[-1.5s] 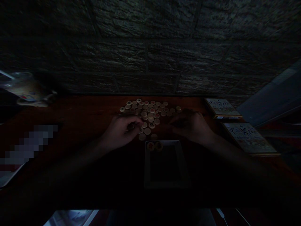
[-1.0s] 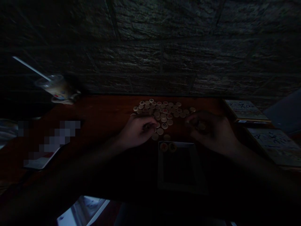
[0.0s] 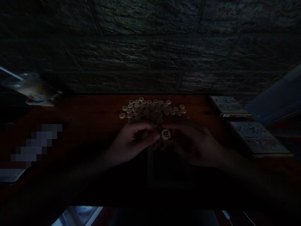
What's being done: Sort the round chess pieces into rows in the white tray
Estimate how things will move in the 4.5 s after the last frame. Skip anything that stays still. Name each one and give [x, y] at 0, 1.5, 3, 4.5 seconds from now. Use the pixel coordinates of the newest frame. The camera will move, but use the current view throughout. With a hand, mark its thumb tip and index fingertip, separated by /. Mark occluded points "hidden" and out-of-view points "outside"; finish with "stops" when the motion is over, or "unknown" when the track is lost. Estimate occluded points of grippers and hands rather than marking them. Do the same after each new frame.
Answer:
left hand: [160, 136]/[159, 140] [161, 150]/[166, 143] [161, 148]/[165, 143] [162, 152]/[165, 142]
right hand: [172, 143]/[163, 128] [175, 150]/[169, 148] [178, 150]/[167, 148] [177, 146]/[173, 145]

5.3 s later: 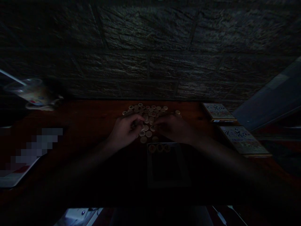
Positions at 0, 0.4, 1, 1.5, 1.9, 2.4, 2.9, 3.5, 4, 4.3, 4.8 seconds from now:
round wooden chess piece with black character: hidden hidden hidden [167, 121] [164, 127] [163, 128] [162, 127] [163, 129] [173, 118] [174, 125] hidden
left hand: [141, 123]/[145, 122] [142, 125]/[146, 123] [145, 126]/[148, 123] [162, 117]/[162, 121] [165, 129]/[166, 127] [162, 128]/[165, 128] [163, 127]/[163, 124] [163, 129]/[163, 122] [159, 123]/[161, 122] [159, 128]/[161, 128] [163, 150]/[171, 136]
right hand: [156, 128]/[152, 129] [162, 132]/[158, 133] [163, 133]/[162, 135] [168, 130]/[167, 122] [166, 134]/[163, 126] [163, 132]/[161, 127] [164, 133]/[161, 125] [165, 137]/[162, 127] [172, 126]/[172, 117] [177, 131]/[175, 123] [173, 150]/[169, 146]

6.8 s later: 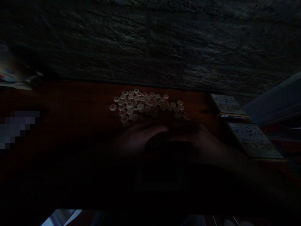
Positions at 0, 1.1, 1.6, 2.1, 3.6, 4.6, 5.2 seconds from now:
left hand: [161, 146]/[169, 136] [150, 116]/[154, 114] [150, 117]/[154, 114] [150, 117]/[154, 115] [151, 118]/[155, 115] [148, 120]/[144, 131] [150, 121]/[145, 133]
right hand: [169, 149]/[160, 145] [191, 109]/[193, 120] [195, 105]/[195, 117] [194, 105]/[195, 116] [193, 108]/[192, 117] [192, 108]/[190, 116] [185, 112]/[184, 110]

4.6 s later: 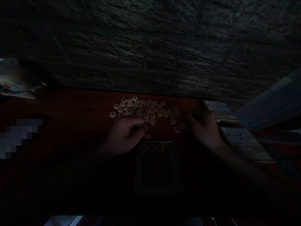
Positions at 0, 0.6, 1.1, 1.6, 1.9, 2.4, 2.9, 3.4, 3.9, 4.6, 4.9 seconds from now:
round wooden chess piece: [148, 137] [148, 137] [148, 137] [148, 137] [148, 137] [148, 137] [150, 135] [152, 133] stops
left hand: [146, 126]/[142, 137] [148, 127]/[144, 138] [148, 127]/[143, 138] [144, 122]/[144, 126] [140, 115]/[142, 114] [136, 138]/[142, 129] [137, 140]/[139, 139] [141, 131]/[143, 134] [143, 137]/[144, 136] [145, 134]/[147, 129] [144, 131]/[146, 130]
right hand: [186, 115]/[185, 122] [181, 118]/[180, 116] [180, 119]/[178, 115] [180, 120]/[177, 116] [177, 121]/[173, 118] [159, 132]/[153, 132] [147, 139]/[152, 136] [157, 128]/[157, 126] [156, 134]/[161, 136] [159, 120]/[164, 127] [158, 120]/[162, 126]

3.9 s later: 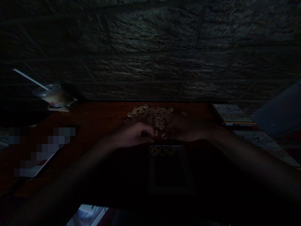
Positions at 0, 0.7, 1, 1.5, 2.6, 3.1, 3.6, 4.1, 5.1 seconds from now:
round wooden chess piece with red character: [154, 151] [154, 151] [154, 151] [154, 151] [154, 151] [154, 151] [154, 151] [156, 149] [171, 146]
left hand: [154, 141]/[155, 140] [156, 139]/[158, 134] [155, 135]/[157, 135] [154, 132]/[158, 130] [151, 123]/[152, 124] [151, 125]/[152, 125] stops
right hand: [166, 138]/[171, 141] [169, 125]/[173, 131] [167, 125]/[171, 130] [167, 125]/[171, 131] [166, 129]/[165, 130] [167, 128]/[163, 130] [157, 152]/[158, 149] [156, 153]/[156, 151] [174, 151]/[171, 151]

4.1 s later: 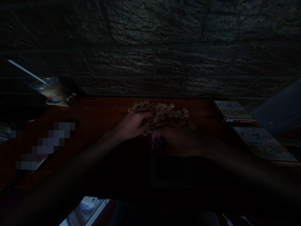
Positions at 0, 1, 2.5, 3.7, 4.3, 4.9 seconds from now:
round wooden chess piece with red character: [157, 144] [172, 141] [174, 139] hidden [171, 144] [171, 144]
left hand: [152, 120]/[153, 121] [152, 121]/[153, 123] [164, 148]/[167, 144] [162, 149]/[163, 144] [150, 117]/[149, 119] [153, 137]/[152, 136]
right hand: [157, 148]/[157, 146] [175, 146]/[172, 146] [176, 145]/[173, 145] [185, 153]/[174, 153] [179, 146]/[169, 142] [188, 135]/[183, 133]

